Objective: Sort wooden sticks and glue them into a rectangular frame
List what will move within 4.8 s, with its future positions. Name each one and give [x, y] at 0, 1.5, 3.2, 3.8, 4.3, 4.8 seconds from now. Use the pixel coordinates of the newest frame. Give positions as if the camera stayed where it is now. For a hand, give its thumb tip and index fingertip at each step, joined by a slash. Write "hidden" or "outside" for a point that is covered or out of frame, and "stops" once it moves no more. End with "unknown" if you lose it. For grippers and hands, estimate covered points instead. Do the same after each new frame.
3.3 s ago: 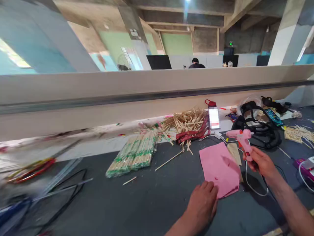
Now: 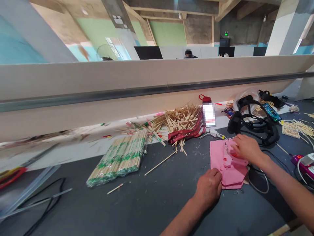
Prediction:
white charger with cable: [214, 133] [297, 36] hidden hidden hidden hidden
wooden stick: [160, 163] [160, 163] [160, 163] [163, 167] [155, 168] [162, 176]
red lanyard: [186, 134] [186, 134] [186, 134] [186, 134] [187, 126] [195, 139]
left hand: [218, 183]/[220, 183] [216, 179]/[219, 180] [204, 173]/[206, 166] [160, 171]/[163, 172] [161, 165]/[162, 163] [171, 167]/[174, 165]
right hand: [231, 145]/[233, 144] [296, 47]/[298, 48] [243, 142]/[239, 139] [183, 151]/[184, 151] [181, 139]/[180, 139] [176, 186]/[177, 185]

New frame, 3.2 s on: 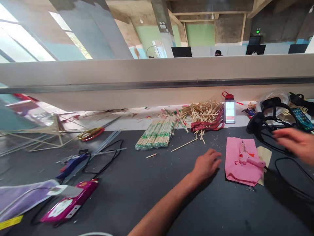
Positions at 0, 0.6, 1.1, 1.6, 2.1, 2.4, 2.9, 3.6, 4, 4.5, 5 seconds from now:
wooden stick: [184, 145] [186, 148] [181, 146] [186, 153] [184, 155] [180, 151] [183, 173] [179, 155] [177, 157] [182, 162] [196, 179]
wooden stick with glue blob: hidden hidden hidden [193, 155] [192, 154] [190, 151] [195, 169] [190, 161] [189, 161] [192, 164] hidden
wooden stick: hidden hidden hidden [181, 145] [181, 150] [189, 145] [191, 148] [185, 147] [172, 156] [175, 155] [176, 152]
wooden stick: hidden hidden hidden hidden hidden hidden hidden [191, 160] [180, 166] [183, 166] [185, 163]
red lanyard: [208, 125] [208, 125] [209, 117] [214, 130] stops
left hand: [219, 161]/[221, 156] [183, 151]/[184, 152] [185, 145]/[185, 144] [192, 149]/[194, 148] [193, 149]/[195, 151] [191, 146]/[191, 149] [193, 168]/[195, 165] [190, 156]/[189, 158] [188, 156]/[187, 158] [192, 163]/[192, 164] [200, 179]/[202, 177]
right hand: [263, 141]/[259, 137] [203, 139]/[203, 139] [203, 127]/[202, 127] [196, 164]/[196, 164] [197, 170]/[198, 176] [201, 163]/[202, 168] [202, 163]/[202, 168] [201, 175]/[201, 179] [201, 173]/[201, 180] [203, 174]/[204, 180] [203, 174]/[204, 180]

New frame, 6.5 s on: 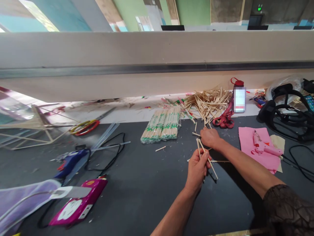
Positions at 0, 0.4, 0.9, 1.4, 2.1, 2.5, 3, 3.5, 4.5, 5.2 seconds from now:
wooden stick: [200, 155] [195, 157] [196, 156] [206, 162] [219, 154] [219, 154] [219, 154] [219, 154] [214, 162] [213, 171]
wooden stick with glue blob: [209, 161] [204, 153] [204, 152] [208, 172] [217, 184] [223, 184] [217, 190] [209, 172] [216, 178] [216, 179]
left hand: [208, 151]/[207, 155] [203, 148]/[202, 149] [206, 152]/[205, 150] [208, 152]/[204, 143] [224, 162]/[219, 166] [227, 165]/[224, 166] [225, 168]/[223, 170] [213, 155]/[215, 157] [225, 167]/[219, 168] [224, 163]/[219, 168]
right hand: [203, 136]/[202, 135] [216, 124]/[216, 123] [217, 161]/[215, 164] [224, 156]/[217, 157] [222, 158]/[221, 158] [223, 157]/[222, 158] [234, 154]/[230, 156] [226, 147]/[224, 149] [223, 154]/[221, 155] [223, 153]/[219, 154]

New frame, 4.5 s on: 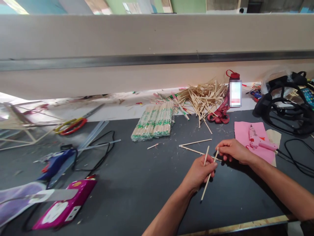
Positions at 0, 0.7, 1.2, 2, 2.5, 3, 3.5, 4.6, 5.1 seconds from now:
wooden stick: [206, 159] [203, 169] [202, 169] [208, 165] [227, 178] [237, 193] [184, 176] [191, 161] [193, 165]
wooden stick with glue blob: [210, 175] [210, 175] [205, 176] [211, 163] [219, 177] [222, 190] [184, 172] [193, 157] [195, 160]
wooden stick: [196, 142] [196, 142] [196, 142] [196, 142] [196, 142] [196, 142] [196, 142] [194, 144] [190, 155]
wooden stick: [199, 153] [199, 153] [199, 153] [199, 153] [199, 153] [199, 153] [199, 153] [204, 162] [208, 166]
left hand: [219, 163]/[213, 165] [217, 160]/[213, 165] [213, 159]/[214, 167] [217, 156]/[216, 162] [222, 157]/[220, 165] [222, 169]/[222, 177] [186, 155]/[189, 157] [205, 145]/[200, 148] [204, 146]/[202, 151]
right hand: [217, 150]/[215, 151] [217, 150]/[213, 150] [217, 150]/[215, 151] [219, 153]/[212, 155] [223, 150]/[216, 153] [224, 149]/[218, 150] [216, 146]/[213, 149] [205, 155]/[203, 161] [208, 155]/[206, 158]

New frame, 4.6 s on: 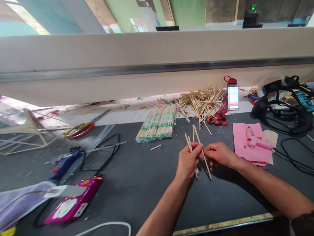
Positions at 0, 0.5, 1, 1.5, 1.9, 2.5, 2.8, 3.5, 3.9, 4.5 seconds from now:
wooden stick: [191, 155] [194, 158] [195, 170] [192, 178] [193, 170] [193, 175] [193, 172] [192, 174] [196, 167] [196, 168]
wooden stick with glue blob: [193, 155] [195, 156] [197, 167] [194, 174] [196, 166] [195, 175] [196, 169] [194, 171] [198, 164] [198, 165]
wooden stick: [194, 139] [192, 148] [197, 177] [192, 181] [195, 175] [193, 184] [195, 183] [189, 180] [196, 173] [196, 172]
wooden stick: [203, 153] [208, 156] [217, 159] [227, 164] [228, 161] [221, 164] [223, 162] [222, 160] [208, 170] [205, 170]
left hand: [204, 143]/[200, 147] [203, 143]/[202, 149] [205, 154]/[206, 159] [206, 161]/[206, 168] [206, 153]/[207, 159] [204, 158]/[205, 164] [209, 159]/[205, 163] [201, 155]/[203, 161] [213, 156]/[209, 158] [212, 159]/[207, 162]
right hand: [204, 153]/[203, 159] [207, 153]/[206, 156] [213, 137]/[208, 139] [210, 148]/[215, 152] [207, 140]/[214, 148] [213, 142]/[213, 147] [209, 149]/[209, 152] [215, 143]/[213, 144] [207, 147]/[205, 148] [211, 145]/[210, 149]

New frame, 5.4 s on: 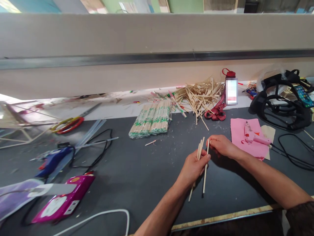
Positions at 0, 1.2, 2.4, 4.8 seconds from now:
wooden stick: [197, 164] [195, 168] [196, 173] [190, 163]
wooden stick with glue blob: [199, 162] [197, 166] [197, 170] [193, 162]
wooden stick: [196, 170] [193, 182] [195, 183] [194, 170]
wooden stick: [206, 167] [203, 167] [199, 169] [202, 152]
left hand: [213, 155]/[207, 158] [208, 155]/[209, 159] [204, 153]/[206, 157] [199, 147]/[201, 148]

